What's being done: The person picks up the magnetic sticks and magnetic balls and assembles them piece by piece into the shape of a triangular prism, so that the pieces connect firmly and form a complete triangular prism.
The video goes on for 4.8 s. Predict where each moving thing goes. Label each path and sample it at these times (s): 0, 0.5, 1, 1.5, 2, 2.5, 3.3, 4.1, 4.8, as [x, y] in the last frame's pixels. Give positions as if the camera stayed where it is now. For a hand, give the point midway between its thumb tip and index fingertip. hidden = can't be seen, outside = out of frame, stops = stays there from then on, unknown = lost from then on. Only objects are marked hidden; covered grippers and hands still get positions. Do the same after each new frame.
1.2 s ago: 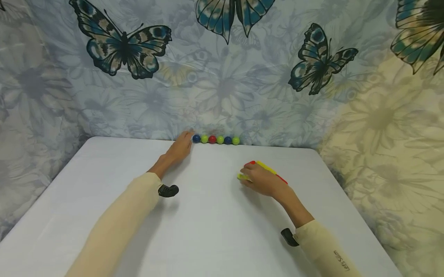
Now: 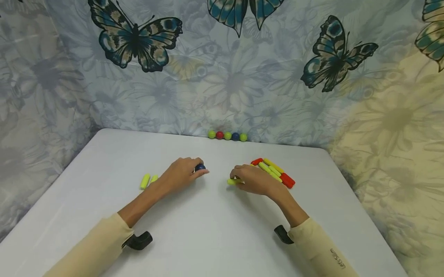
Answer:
blue magnetic ball: [200, 168] [199, 200] [202, 202] [200, 204] [199, 203] [199, 203] [200, 205] [201, 201] [202, 201]
short lime magnetic stick: [234, 182] [216, 199] stops
green magnetic ball: [243, 137] [243, 137] [243, 137] [243, 137] [243, 137] [243, 137] [244, 148] [230, 201] [229, 203]
left hand: [210, 170] [210, 203] [215, 206] [214, 207] [213, 207] [212, 207] [215, 208] stops
right hand: [240, 185] [223, 202] [220, 207] [236, 188] [272, 171] [254, 147] [249, 149] [232, 207] [235, 206]

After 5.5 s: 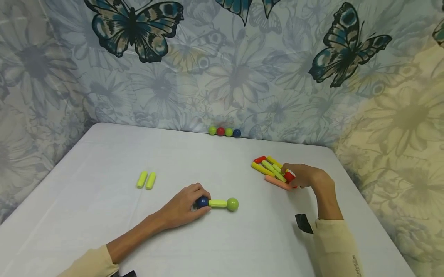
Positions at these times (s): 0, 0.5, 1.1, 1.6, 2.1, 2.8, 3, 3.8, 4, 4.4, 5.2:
short red magnetic stick: [291, 175] [291, 176] [292, 176] [293, 171] [241, 182] [233, 188] [230, 189] stops
blue magnetic ball: [237, 133] [237, 133] [237, 133] [237, 133] [237, 133] [237, 133] [237, 133] [235, 135] [237, 136] [235, 150] [229, 178]
right hand: [294, 183] [296, 183] [297, 176] [296, 175] [245, 183] [235, 187] [237, 185] [241, 135] [241, 135] [237, 152] [230, 180]

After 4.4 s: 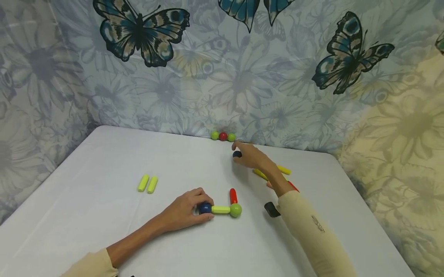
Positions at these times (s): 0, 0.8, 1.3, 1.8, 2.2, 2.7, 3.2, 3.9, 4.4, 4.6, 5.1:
short red magnetic stick: [233, 196] [233, 196] [233, 196] [233, 197] [233, 198] [233, 199] [232, 199] [225, 200] [225, 200] [227, 201] [226, 197]
blue magnetic ball: [237, 155] [232, 183] [232, 183] [232, 183] [232, 183] [232, 183] [231, 183] [217, 187] stops
short lime magnetic stick: [153, 184] [153, 184] [153, 184] [153, 184] [170, 186] [191, 188] [202, 192] [208, 195] [210, 196] stops
left hand: [219, 214] [219, 214] [218, 214] [214, 201] [168, 182] [202, 190] [211, 192] [212, 196] [215, 200] [217, 207] [213, 211]
right hand: [240, 157] [232, 185] [240, 202] [235, 214] [235, 214] [236, 214] [233, 214] [229, 212] [229, 212] [231, 213] [231, 201]

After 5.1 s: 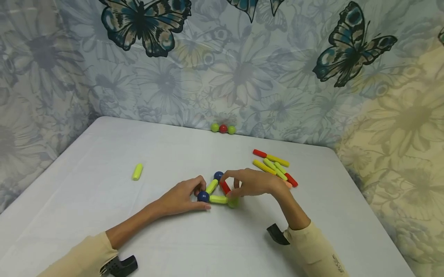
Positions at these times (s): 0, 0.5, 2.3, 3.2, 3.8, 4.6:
short red magnetic stick: [291, 180] [291, 180] hidden [204, 188] stops
right hand: [231, 191] [261, 164] unknown

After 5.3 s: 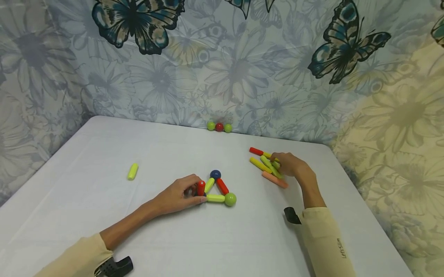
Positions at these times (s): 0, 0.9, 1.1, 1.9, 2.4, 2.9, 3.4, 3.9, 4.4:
short lime magnetic stick: [276, 165] [243, 182] [236, 187] [234, 190] stops
green magnetic ball: [228, 128] [228, 128] [228, 128] [228, 128] [228, 128] [228, 128] [227, 129] [229, 142] [238, 170]
right hand: [282, 167] [250, 181] [243, 189] [239, 197] [238, 198] [242, 178] [234, 130] [234, 143] [240, 174]

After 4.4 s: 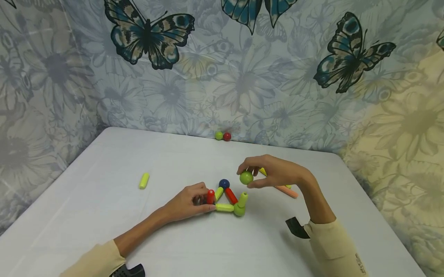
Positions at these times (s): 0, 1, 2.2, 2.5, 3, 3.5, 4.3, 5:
green magnetic ball: [246, 178] [246, 189] stops
green magnetic ball: [219, 135] [219, 135] [219, 135] [221, 135] [215, 137] [218, 152] [211, 188] [212, 189]
left hand: [219, 208] [218, 206] [223, 149] [225, 139] [221, 136] [226, 152] [219, 206] [219, 208]
right hand: [248, 181] [245, 207] [244, 210] [244, 210] [243, 210] [243, 209] [243, 209] [283, 172]

